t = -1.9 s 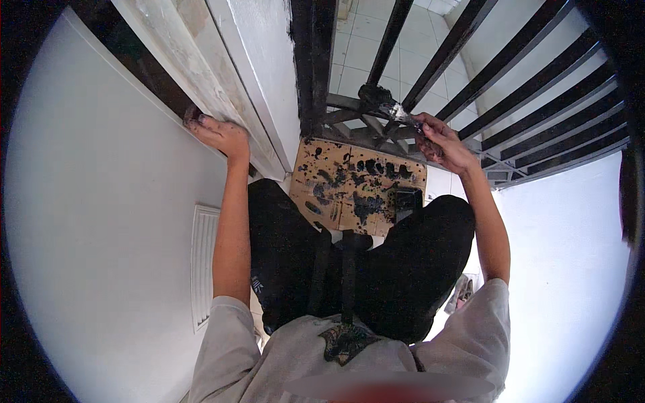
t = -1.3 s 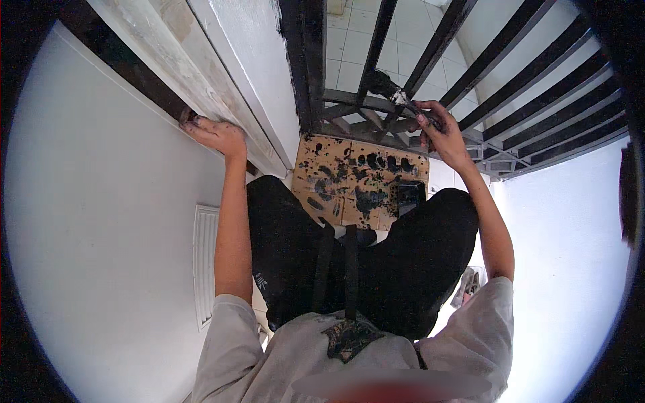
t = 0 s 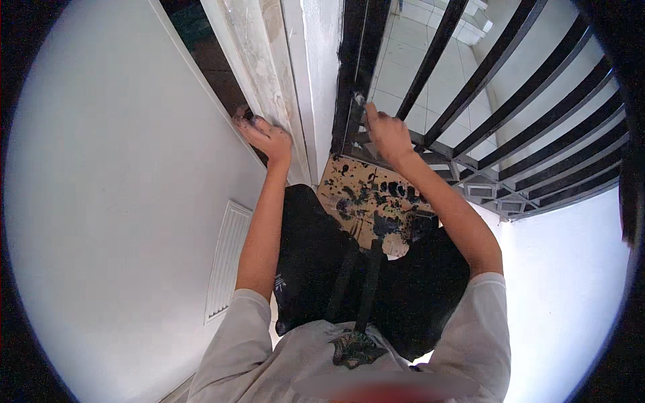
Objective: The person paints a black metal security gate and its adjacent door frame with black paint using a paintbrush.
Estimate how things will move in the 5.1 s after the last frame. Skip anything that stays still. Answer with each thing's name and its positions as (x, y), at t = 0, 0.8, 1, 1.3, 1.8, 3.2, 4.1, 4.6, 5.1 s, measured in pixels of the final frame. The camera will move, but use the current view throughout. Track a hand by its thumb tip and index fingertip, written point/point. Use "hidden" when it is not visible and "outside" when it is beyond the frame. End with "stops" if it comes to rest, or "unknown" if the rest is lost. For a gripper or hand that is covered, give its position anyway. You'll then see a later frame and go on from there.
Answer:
paintbrush with black paint: (361, 100) (360, 81) (360, 83) (362, 71) (368, 39) outside outside (385, 42) (366, 151)
right hand: (372, 121)/(371, 109) (381, 110)/(371, 94) (382, 110)/(371, 95) (387, 98)/(375, 83) (396, 69)/(378, 52) (413, 15)/outside outside (410, 71)/(400, 50) (375, 150)/(377, 155)

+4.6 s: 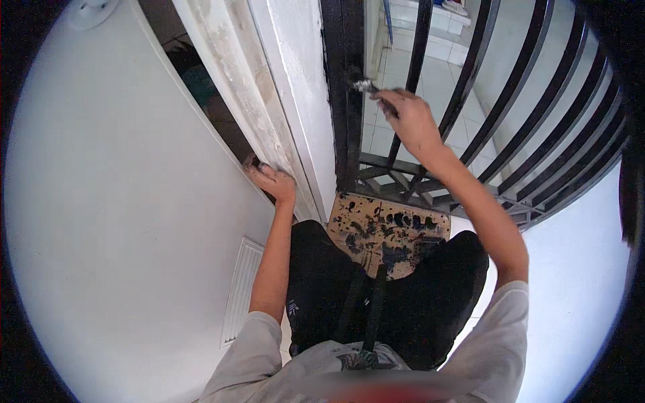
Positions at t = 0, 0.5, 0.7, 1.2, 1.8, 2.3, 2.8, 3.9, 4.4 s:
paintbrush with black paint: (364, 87) (365, 186) (360, 201) (347, 194) (346, 196) (345, 198) (350, 207) (345, 197) (347, 186)
right hand: (389, 109)/(378, 91) (372, 185)/(376, 189) (369, 204)/(375, 207) (351, 201)/(352, 196) (348, 205)/(352, 197) (350, 203)/(353, 197) (348, 218)/(354, 220) (341, 205)/(345, 212) (344, 189)/(340, 198)

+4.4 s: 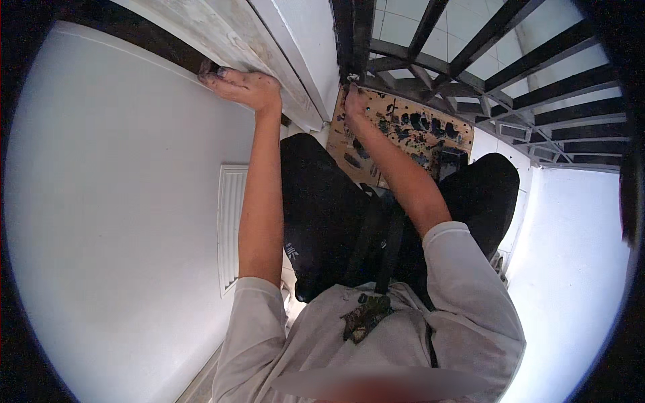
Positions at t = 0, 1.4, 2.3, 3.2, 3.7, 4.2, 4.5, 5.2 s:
paintbrush with black paint: (353, 79) (358, 77) (346, 66) outside outside outside outside outside
left hand: (230, 68)/(208, 67) (234, 66)/(203, 69) (227, 67)/(216, 62) (227, 65)/(211, 61) (229, 67)/(216, 61) stops
right hand: (350, 82)/(345, 93) (359, 94)/(367, 88) (349, 76)/(353, 80) (369, 0)/(378, 1) outside outside (419, 14)/outside (415, 5)/outside

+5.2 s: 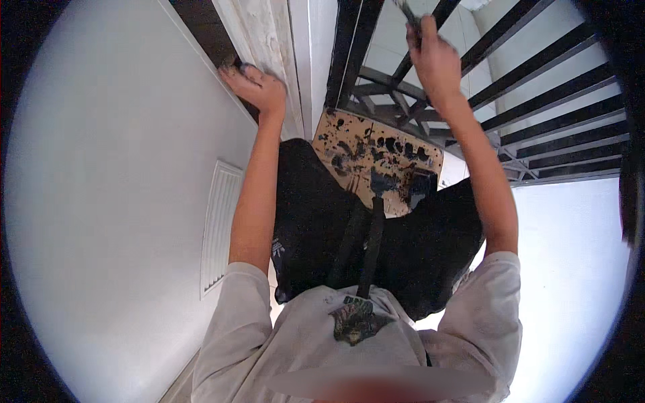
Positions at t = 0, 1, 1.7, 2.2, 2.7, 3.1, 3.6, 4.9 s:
paintbrush with black paint: (403, 7) outside (359, 72) (366, 90) (429, 172) (435, 190) (439, 183) (380, 160)
left hand: (247, 68)/(233, 61) (252, 67)/(241, 62) (249, 61)/(238, 56) (248, 60)/(237, 54) (251, 70)/(223, 59) (261, 88)/(237, 76) (329, 134)/(332, 120) (298, 137)/(289, 134)
right hand: (407, 39)/(418, 34) (429, 14)/outside (373, 90)/(371, 77) (387, 108)/(381, 88) (432, 169)/(439, 166) (438, 189)/(443, 193) (444, 180)/(450, 186) (383, 168)/(387, 155)

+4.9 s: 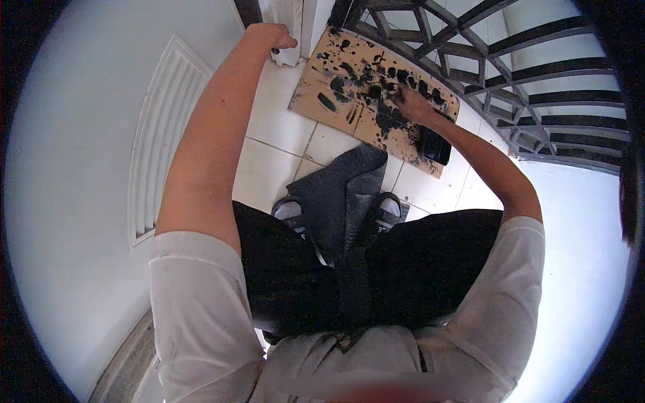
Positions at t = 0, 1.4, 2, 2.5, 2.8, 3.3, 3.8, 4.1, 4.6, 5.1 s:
paintbrush with black paint: (389, 92) (359, 26) outside outside outside outside outside (379, 6) outside (374, 17)
left hand: (290, 46)/(279, 45) (293, 50)/(281, 56) (293, 46)/(283, 52) (299, 56)/(287, 60) (300, 64)/(286, 68) (302, 62)/(288, 64) (302, 65)/(291, 66) (301, 64)/(289, 66) (308, 61)/(296, 61) (302, 63)/(288, 63)
right hand: (393, 101)/(397, 88) (370, 41)/(366, 25) outside outside outside outside outside (394, 28)/(389, 13) (387, 12)/(396, 4) (370, 31)/(378, 21)

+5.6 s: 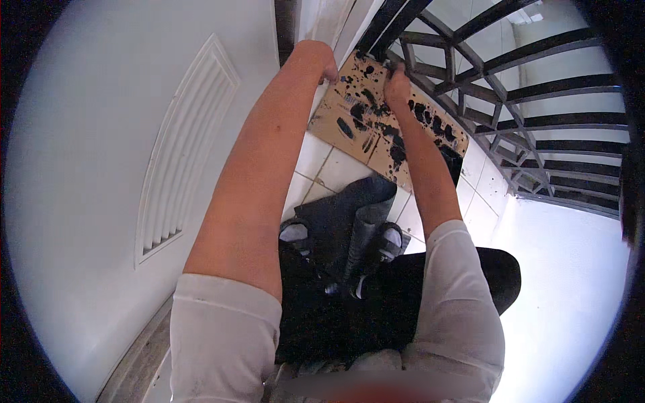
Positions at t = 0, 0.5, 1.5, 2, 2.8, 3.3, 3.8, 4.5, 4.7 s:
paintbrush with black paint: (389, 65) (387, 69) (458, 68) (463, 61) (442, 12) (445, 17) (439, 8) outside (454, 15)
left hand: (334, 87)/(319, 79) (333, 85)/(320, 82) (320, 77)/(305, 81) (304, 75)/(292, 79) (303, 76)/(292, 77) (299, 76)/(287, 78) (293, 76)/(282, 79) stops
right hand: (387, 73)/(397, 70) (385, 77)/(398, 66) (468, 91)/(474, 79) (472, 90)/(470, 69) (453, 15)/(462, 15) (454, 16)/(459, 18) (454, 1)/(459, 4) outside (461, 13)/(467, 16)

